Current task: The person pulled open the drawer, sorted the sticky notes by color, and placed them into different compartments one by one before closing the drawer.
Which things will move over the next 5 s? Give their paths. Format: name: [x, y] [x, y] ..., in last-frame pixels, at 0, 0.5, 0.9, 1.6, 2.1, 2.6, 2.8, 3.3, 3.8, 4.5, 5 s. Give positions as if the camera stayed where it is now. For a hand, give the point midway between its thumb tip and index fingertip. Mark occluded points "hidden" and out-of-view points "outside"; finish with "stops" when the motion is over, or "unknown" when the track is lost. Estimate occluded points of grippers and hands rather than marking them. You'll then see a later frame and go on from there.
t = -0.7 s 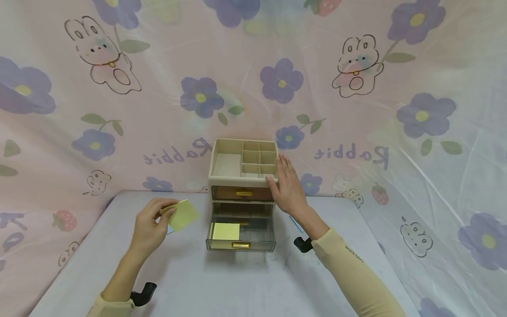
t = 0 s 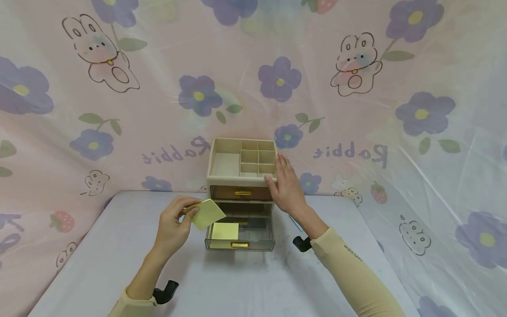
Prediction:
yellow sticky note pad: [208, 214] [225, 216] [236, 219] [252, 224] [257, 229] stops
left hand: [201, 208] [219, 209] [232, 213] [253, 216] [261, 222] [260, 226] stops

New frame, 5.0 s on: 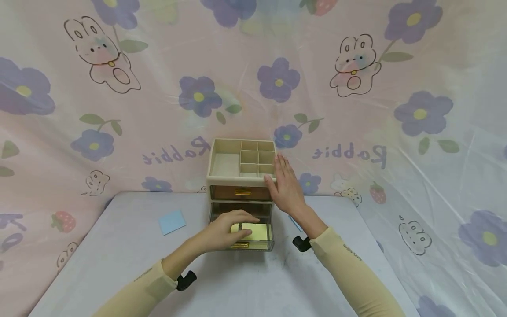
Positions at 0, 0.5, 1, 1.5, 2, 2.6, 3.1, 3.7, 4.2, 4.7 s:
yellow sticky note pad: [255, 232] [255, 232] [255, 232] [255, 232] [255, 232] [253, 227] [254, 223] [254, 217] [254, 211] [254, 207]
clear drawer with gold handle: [241, 239] [241, 239] [241, 239] [238, 233] [239, 233] [238, 230] [239, 226] [241, 221] [241, 216] [240, 212]
left hand: [258, 229] [249, 245] [244, 248] [243, 249] [246, 248] [246, 245] [247, 240] [248, 231] [248, 225] [248, 217]

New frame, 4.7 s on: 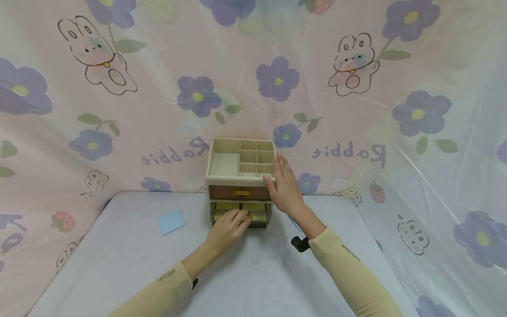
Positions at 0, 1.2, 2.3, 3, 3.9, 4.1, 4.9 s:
clear drawer with gold handle: [253, 225] [253, 225] [242, 222] [242, 223] [240, 225] [240, 226] [239, 232]
left hand: [249, 218] [249, 212] [248, 228] [248, 227] [247, 232] [247, 235] [247, 244]

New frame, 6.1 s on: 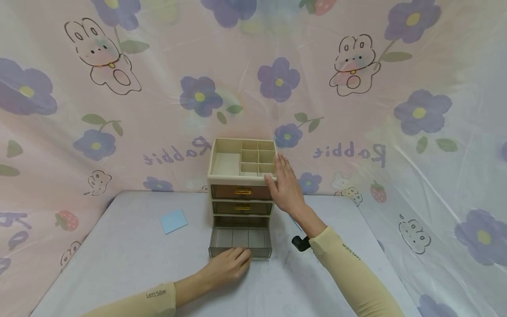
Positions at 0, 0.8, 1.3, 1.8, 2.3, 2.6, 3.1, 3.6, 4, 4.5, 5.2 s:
left hand: [249, 259] [249, 262] [239, 243] [214, 218] [186, 205] [174, 206] [167, 212] [167, 218] [168, 219] [167, 218] [165, 215]

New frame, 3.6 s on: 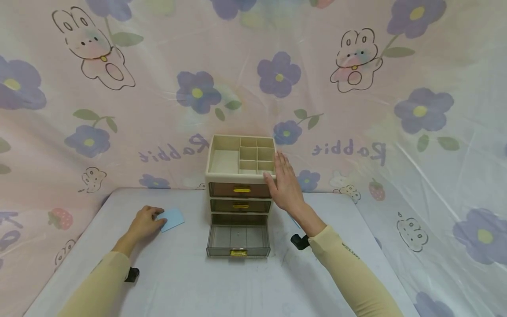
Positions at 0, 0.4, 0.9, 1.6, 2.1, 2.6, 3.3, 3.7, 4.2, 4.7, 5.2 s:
blue sticky note pad: [171, 218] [171, 219] [169, 218] [169, 218] [169, 220] [172, 221] [188, 219] [202, 222] [216, 227] [230, 231] [238, 233]
left hand: [164, 217] [164, 219] [163, 218] [162, 215] [161, 216] [165, 215] [181, 214] [196, 217] [212, 220] [225, 224] [235, 226]

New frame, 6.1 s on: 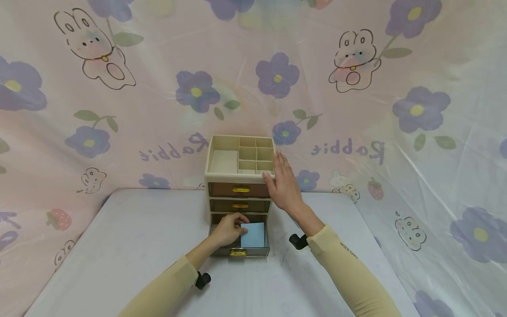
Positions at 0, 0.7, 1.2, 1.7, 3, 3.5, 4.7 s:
left hand: [250, 229] [251, 234] [251, 235] [250, 236] [237, 215] [209, 181] unknown

